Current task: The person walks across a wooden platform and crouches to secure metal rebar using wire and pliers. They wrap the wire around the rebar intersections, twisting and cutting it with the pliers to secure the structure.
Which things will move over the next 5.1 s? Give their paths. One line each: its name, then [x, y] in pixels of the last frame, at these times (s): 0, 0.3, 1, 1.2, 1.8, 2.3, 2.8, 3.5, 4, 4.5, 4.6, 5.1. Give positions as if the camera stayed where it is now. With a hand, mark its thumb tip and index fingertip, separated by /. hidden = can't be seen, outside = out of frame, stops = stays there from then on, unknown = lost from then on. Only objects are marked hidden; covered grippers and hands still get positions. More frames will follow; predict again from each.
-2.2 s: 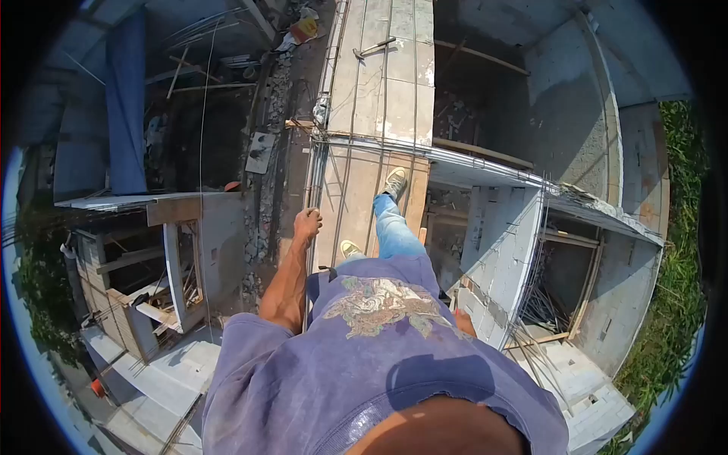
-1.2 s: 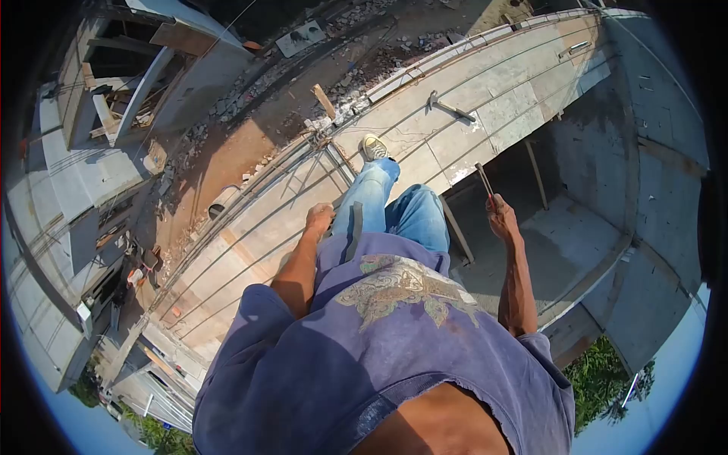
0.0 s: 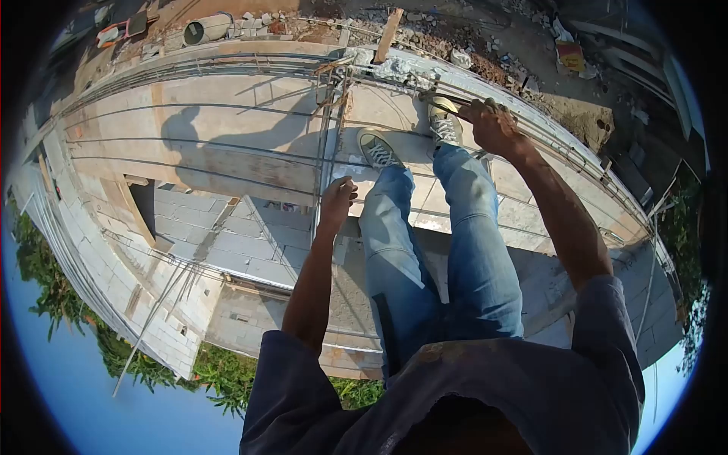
red-handled pliers: [452, 109] [387, 81] [375, 84] [374, 87] [379, 89] [376, 87] [383, 94] [385, 86] [388, 109] [396, 94] [392, 89] [397, 96]
thin tie wire: hidden hidden [391, 106] [388, 109] [393, 112] [393, 116] [389, 121] hidden hidden hidden hidden hidden
left hand: [349, 182]/[350, 177] [369, 108]/[366, 104] [371, 94]/[369, 86] [370, 94]/[367, 87] [374, 87]/[374, 80] [375, 87]/[379, 81] [371, 88]/[379, 80] [375, 72]/[384, 78] [368, 81]/[378, 81] [367, 80]/[377, 84] [362, 86]/[375, 84] [362, 79]/[372, 86]
right hand: [480, 122]/[465, 109] [423, 82]/[405, 77] [405, 89]/[390, 84] [404, 91]/[389, 86] [404, 94]/[388, 87] [396, 92]/[386, 89] [384, 94]/[393, 101] [390, 90]/[405, 90] [388, 108]/[394, 114] [397, 97]/[404, 93] [401, 98]/[408, 100] [400, 109]/[406, 95]

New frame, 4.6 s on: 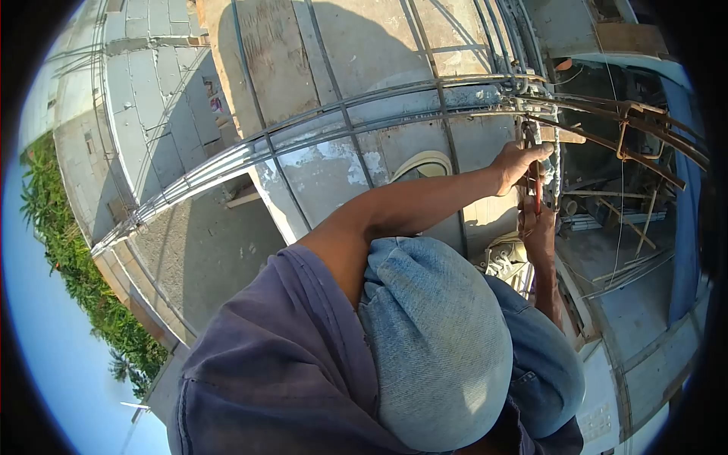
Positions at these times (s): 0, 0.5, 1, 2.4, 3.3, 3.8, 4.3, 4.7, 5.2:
red-handled pliers: [536, 184] [536, 197] [534, 184] [428, 137] [493, 178] [493, 169] [481, 197] stops
thin tie wire: hidden hidden hidden [531, 212] [474, 174] [379, 56] [549, 150] [547, 131] [549, 133]
left hand: [551, 147]/[543, 159] [545, 137]/[543, 158] [546, 148]/[548, 154] [468, 83]/[500, 81] [483, 165]/[475, 176] [388, 75]/[394, 72] [530, 148]/[526, 156] [540, 123]/[536, 131] [540, 121]/[539, 131]
right hand: [526, 202]/[522, 210] [517, 212]/[528, 204] [521, 199]/[510, 195] [545, 222]/[525, 222] [514, 204]/[514, 193] [519, 195]/[516, 180] [589, 173]/[587, 160] [571, 116]/[562, 105] [566, 121]/[563, 113]

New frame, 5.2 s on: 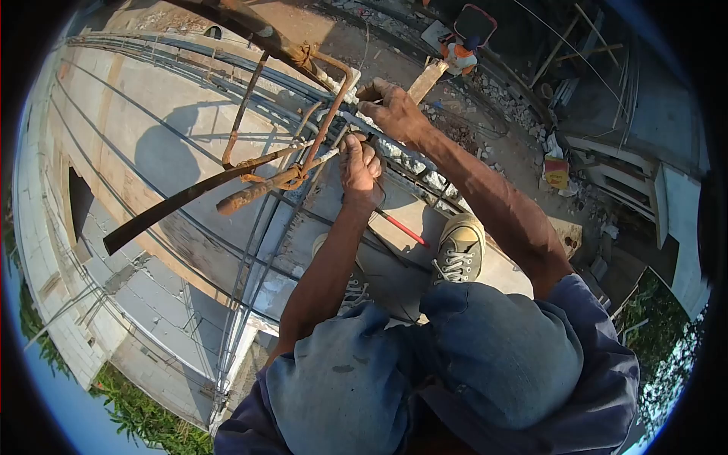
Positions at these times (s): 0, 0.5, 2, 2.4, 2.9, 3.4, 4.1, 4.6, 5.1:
thin tie wire: [367, 133] [370, 133] hidden hidden hidden hidden [369, 145] [362, 151] [423, 151]
left hand: [347, 137]/[363, 139] [348, 133]/[362, 133] [354, 120]/[363, 113] [356, 115]/[366, 104] [360, 124]/[380, 109] [363, 121]/[374, 109] [360, 137]/[360, 124] [359, 153]/[358, 159] [378, 103]/[380, 110]
right hand: [363, 108]/[362, 100] [355, 111]/[350, 102] [345, 110]/[355, 90] [335, 116]/[354, 94] [344, 120]/[360, 101] [349, 103]/[357, 97] [354, 115]/[361, 113] [364, 135]/[361, 127] [414, 111]/[402, 105]

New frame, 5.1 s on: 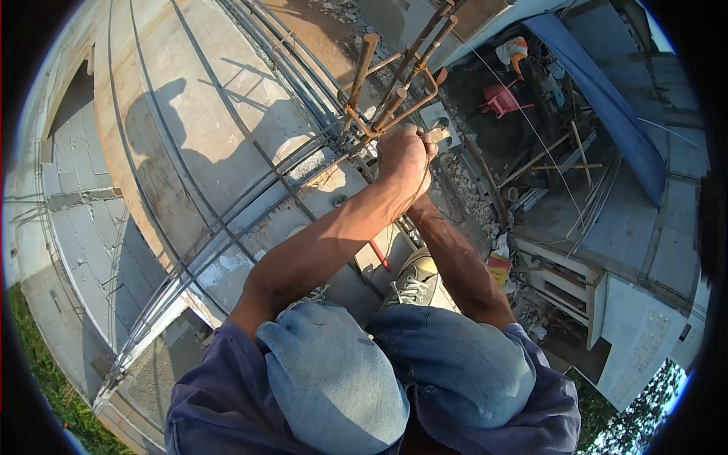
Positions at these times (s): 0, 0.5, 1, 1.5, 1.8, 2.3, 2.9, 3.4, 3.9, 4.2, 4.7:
red-handled pliers: [373, 251] [373, 251] [373, 251] [356, 239] [355, 244] [448, 262] [483, 140] [416, 123] [410, 128] [430, 144] [452, 145]
thin tie wire: [428, 176] [427, 187] [432, 230] [445, 228] [451, 226] [462, 222] [495, 185] [476, 188] [463, 208] [468, 199] [472, 179]
left hand: [416, 128]/[418, 131] [460, 128]/[453, 138] [343, 184]/[350, 179] [342, 187]/[350, 185] [350, 184]/[358, 181] [397, 168]/[398, 170] [402, 151]/[411, 153] [400, 145]/[417, 156] [397, 143]/[409, 150] [393, 140]/[408, 145] [425, 165]/[422, 129]
right hand: [428, 149]/[421, 140] [390, 142]/[395, 136] [373, 180]/[372, 165] [358, 254]/[366, 240] [355, 256]/[365, 235] [463, 282]/[451, 266] [479, 152]/[467, 132] [409, 140]/[392, 128] [412, 130]/[409, 122] [429, 144]/[437, 149] [436, 148]/[451, 152]

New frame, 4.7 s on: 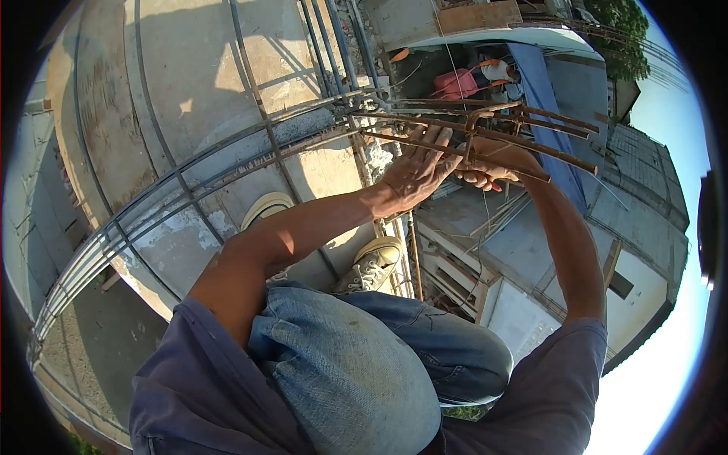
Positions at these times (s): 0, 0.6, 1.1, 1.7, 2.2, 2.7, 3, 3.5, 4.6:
red-handled pliers: [469, 166] [471, 159] [466, 161] [472, 155] [480, 156] [476, 164] [473, 146] [474, 158] [477, 159]
thin tie wire: [485, 207] [469, 196] [454, 205] [475, 213] [491, 220] hidden hidden hidden hidden
left hand: [439, 174]/[462, 148] [455, 150]/[451, 145] [452, 154]/[453, 148] [468, 154]/[475, 142] [458, 163]/[452, 149] [463, 156]/[465, 141] [458, 150]/[460, 137] [440, 151]/[447, 133] [455, 153]/[461, 139]
right hand: [456, 163]/[467, 173] [466, 158]/[473, 154] [464, 181]/[461, 177] [482, 162]/[485, 158] [480, 171]/[480, 159] [470, 179]/[469, 165] [473, 149]/[481, 144] [472, 185]/[479, 186] [481, 167]/[475, 150]

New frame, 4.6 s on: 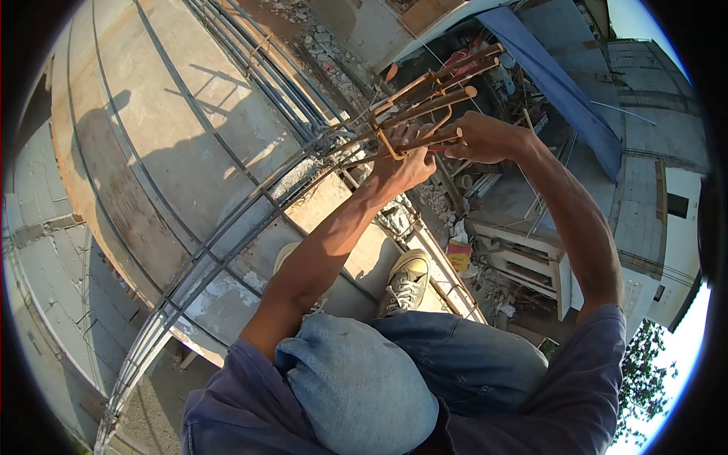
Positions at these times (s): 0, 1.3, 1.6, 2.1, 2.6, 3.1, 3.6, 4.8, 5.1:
red-handled pliers: [439, 146] [436, 163] [431, 147] [433, 150] [428, 220] [364, 249] [376, 241] stops
thin tie wire: hidden hidden hidden [455, 195] [429, 231] [399, 268] [380, 251] [411, 215] [398, 222]
left hand: [429, 149]/[426, 134] [442, 169]/[448, 129] [414, 150]/[416, 131] [427, 160]/[433, 141] [416, 202]/[417, 166] [354, 224]/[362, 237] [188, 231]/[200, 234] [401, 226]/[397, 222] [393, 224]/[387, 226]
right hand: [447, 152]/[438, 137] [458, 188]/[451, 161] [446, 150]/[450, 124] [453, 166]/[466, 171] [459, 244]/[442, 241] [403, 282]/[386, 260] [393, 284]/[363, 268] [445, 191]/[447, 175] [428, 202]/[410, 202]

